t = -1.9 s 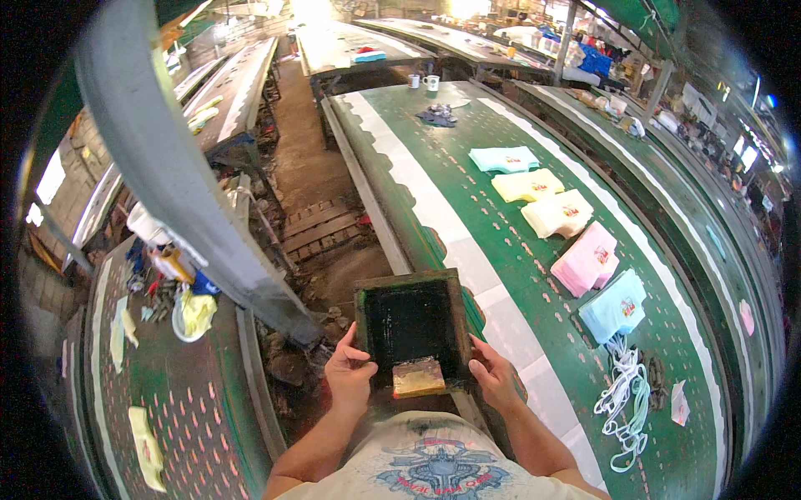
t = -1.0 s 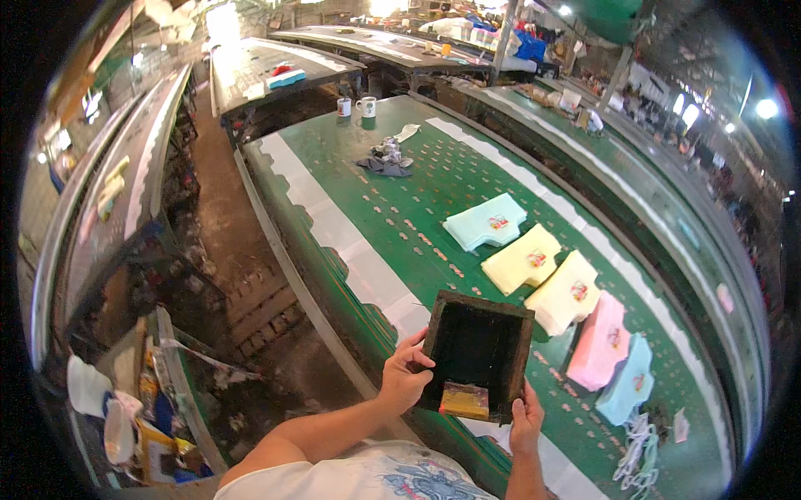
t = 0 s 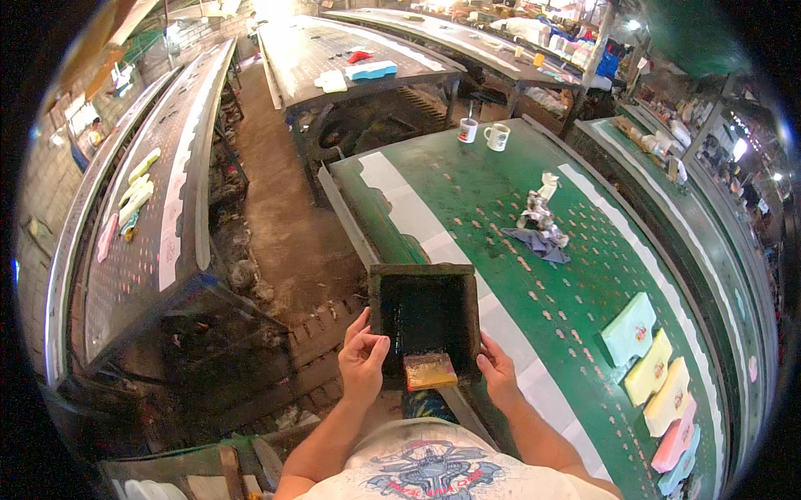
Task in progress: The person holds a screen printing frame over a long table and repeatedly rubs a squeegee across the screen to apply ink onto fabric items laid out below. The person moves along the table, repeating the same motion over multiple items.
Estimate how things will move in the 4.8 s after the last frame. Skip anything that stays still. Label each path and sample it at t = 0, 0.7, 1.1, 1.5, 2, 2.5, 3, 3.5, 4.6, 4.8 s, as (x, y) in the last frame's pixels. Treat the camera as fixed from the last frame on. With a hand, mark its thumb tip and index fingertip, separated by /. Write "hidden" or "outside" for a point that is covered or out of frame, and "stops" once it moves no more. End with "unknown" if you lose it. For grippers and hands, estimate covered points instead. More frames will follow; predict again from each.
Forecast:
wooden screen printing frame with black ink: (424, 325) (368, 211) (402, 198) (388, 189) (383, 197) (381, 190) (380, 187) (376, 185) (382, 189) (391, 203)
small yellow-orange squeegee: (429, 371) (363, 241) (384, 223) (363, 201) (360, 209) (352, 186) (357, 187) (396, 174) (359, 195) (368, 210)
left hand: (384, 339)/(386, 343) (337, 215)/(337, 207) (369, 194)/(374, 184) (367, 174)/(373, 169) (365, 184)/(367, 180) (365, 184)/(365, 181) (364, 182)/(374, 174) (363, 174)/(374, 169) (363, 186)/(367, 182) (372, 201)/(376, 197)
right hand: (477, 356)/(477, 330) (405, 244)/(411, 231) (420, 236)/(433, 227) (381, 223)/(400, 223) (378, 223)/(394, 229) (344, 194)/(356, 184) (354, 190)/(358, 186) (394, 177)/(397, 172) (355, 203)/(362, 193) (364, 219)/(371, 208)

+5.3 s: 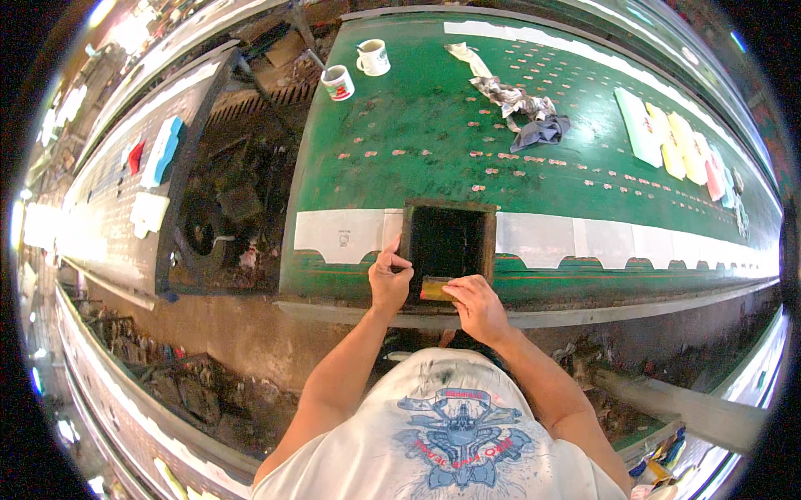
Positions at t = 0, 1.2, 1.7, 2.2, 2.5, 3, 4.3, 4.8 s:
wooden screen printing frame with black ink: (448, 251) (450, 257) (451, 252) (513, 251) (541, 253) (532, 253) (540, 256) (552, 251)
small yellow-orange squeegee: (441, 289) (450, 238) (446, 289) (513, 290) (544, 288) (544, 286) (544, 281) (552, 287)
left hand: (409, 268)/(407, 266) (415, 272)/(415, 270) (413, 270)/(414, 269) (475, 271)/(478, 269) (502, 268)/(505, 266) (499, 267)/(498, 265) (507, 274)/(512, 268) (514, 271)/(521, 265)
right hand: (457, 302)/(447, 288) (460, 247)/(443, 233) (452, 299)/(441, 283) (523, 303)/(518, 288) (554, 299)/(550, 287) (556, 298)/(550, 284) (551, 291)/(538, 273) (559, 298)/(555, 283)

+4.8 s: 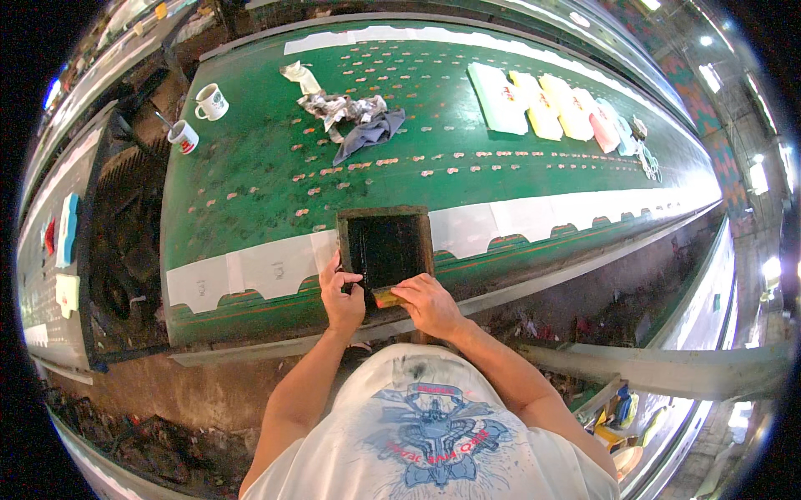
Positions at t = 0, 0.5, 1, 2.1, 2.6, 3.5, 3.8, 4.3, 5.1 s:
wooden screen printing frame with black ink: (388, 257) (461, 246) (467, 245) (467, 245) (471, 242) (535, 232) (526, 231) (531, 232) (537, 230)
small yellow-orange squeegee: (393, 295) (471, 278) (475, 275) (473, 257) (476, 279) (547, 259) (545, 259) (534, 203) (548, 256)
left hand: (356, 286)/(359, 279) (427, 269)/(432, 263) (432, 268)/(429, 263) (439, 266)/(439, 261) (436, 267)/(442, 252) (502, 248)/(505, 240) (503, 249)/(505, 242) (507, 244)/(506, 232) (509, 251)/(516, 237)
right hand: (404, 305)/(395, 290) (482, 287)/(475, 275) (487, 282)/(480, 271) (485, 262)/(468, 253) (498, 280)/(499, 263) (552, 270)/(552, 256) (547, 265)/(539, 256) (540, 209)/(529, 202) (553, 266)/(548, 254)

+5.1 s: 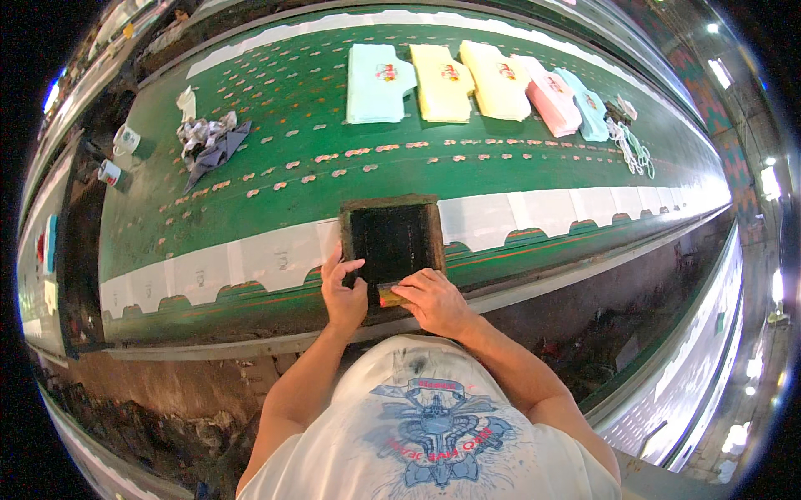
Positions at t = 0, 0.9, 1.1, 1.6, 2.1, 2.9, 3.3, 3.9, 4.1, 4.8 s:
wooden screen printing frame with black ink: (393, 254) (484, 239) (479, 241) (483, 238) (484, 241) (531, 228) (553, 227) (541, 227) (544, 226) (548, 229)
small yellow-orange squeegee: (399, 292) (494, 271) (495, 272) (484, 203) (493, 255) (541, 259) (564, 254) (562, 243) (554, 205) (562, 254)
left hand: (358, 280)/(361, 263) (446, 265)/(448, 254) (446, 265)/(449, 255) (451, 264)/(458, 255) (452, 264)/(458, 256) (501, 252)/(509, 245) (521, 247)/(524, 241) (519, 246)/(520, 240) (519, 248)/(522, 242) (525, 250)/(530, 245)
right hand: (409, 306)/(396, 290) (503, 284)/(496, 269) (501, 281)/(490, 271) (491, 209)/(480, 202) (499, 260)/(484, 251) (547, 268)/(542, 255) (571, 263)/(569, 251) (569, 244)/(559, 244) (561, 208)/(551, 206) (567, 262)/(556, 249)

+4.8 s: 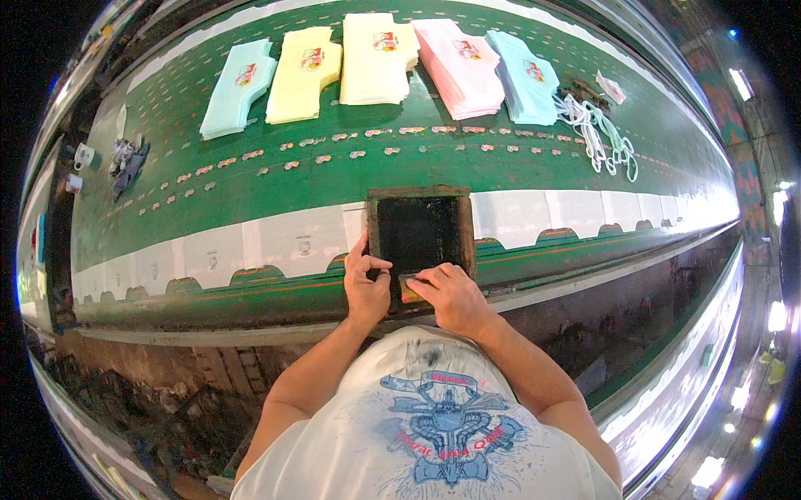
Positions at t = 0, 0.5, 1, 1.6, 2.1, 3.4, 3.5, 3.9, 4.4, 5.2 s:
wooden screen printing frame with black ink: (421, 247) (435, 242) (512, 236) (505, 234) (501, 229) (531, 232) (544, 230) (583, 229) (573, 226) (575, 229)
small yellow-orange squeegee: (421, 287) (436, 288) (513, 272) (521, 269) (509, 207) (531, 271) (545, 268) (588, 260) (590, 258) (586, 226)
left hand: (383, 272)/(386, 268) (395, 268)/(401, 264) (472, 256)/(477, 248) (474, 252)/(473, 244) (467, 251)/(465, 226) (494, 252)/(503, 248) (509, 249)/(518, 244) (550, 244)/(554, 238) (549, 244)/(552, 237) (552, 244)/(558, 240)
right hand: (429, 298)/(412, 280) (477, 282)/(482, 259) (539, 278)/(544, 260) (529, 279)/(518, 266) (518, 215)/(508, 206) (559, 275)/(563, 257) (570, 271)/(575, 254) (597, 272)/(600, 259) (592, 267)/(587, 256) (591, 235)/(581, 222)

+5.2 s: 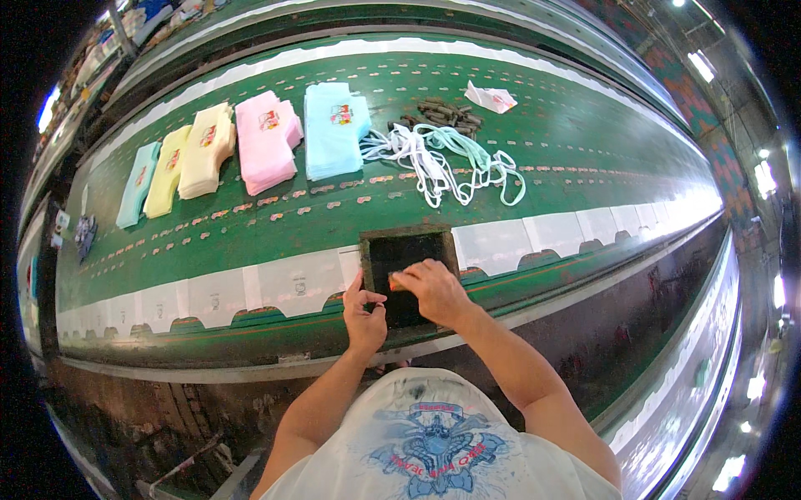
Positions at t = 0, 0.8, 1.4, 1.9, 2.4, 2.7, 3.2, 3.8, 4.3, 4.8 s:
wooden screen printing frame with black ink: (411, 284) (460, 271) (499, 262) (492, 261) (499, 258) (499, 262) (508, 259) (563, 248) stops
small yellow-orange squeegee: (408, 280) (467, 312) (510, 299) (507, 275) (501, 251) (508, 293) (512, 294) (573, 274) (573, 271) (562, 217)
left hand: (379, 305)/(382, 301) (421, 298)/(428, 292) (460, 283)/(461, 271) (464, 284)/(465, 277) (471, 285)/(475, 280) (472, 286)/(476, 282) (477, 282)/(484, 278) (532, 266)/(533, 255) (533, 266)/(535, 262) (538, 267)/(542, 264)
right hand: (419, 290)/(397, 277) (473, 323)/(468, 308) (519, 308)/(515, 295) (518, 276)/(505, 271) (512, 256)/(496, 247) (516, 300)/(503, 288) (541, 293)/(542, 276) (583, 287)/(583, 274) (581, 277)/(572, 268) (569, 223)/(559, 217)

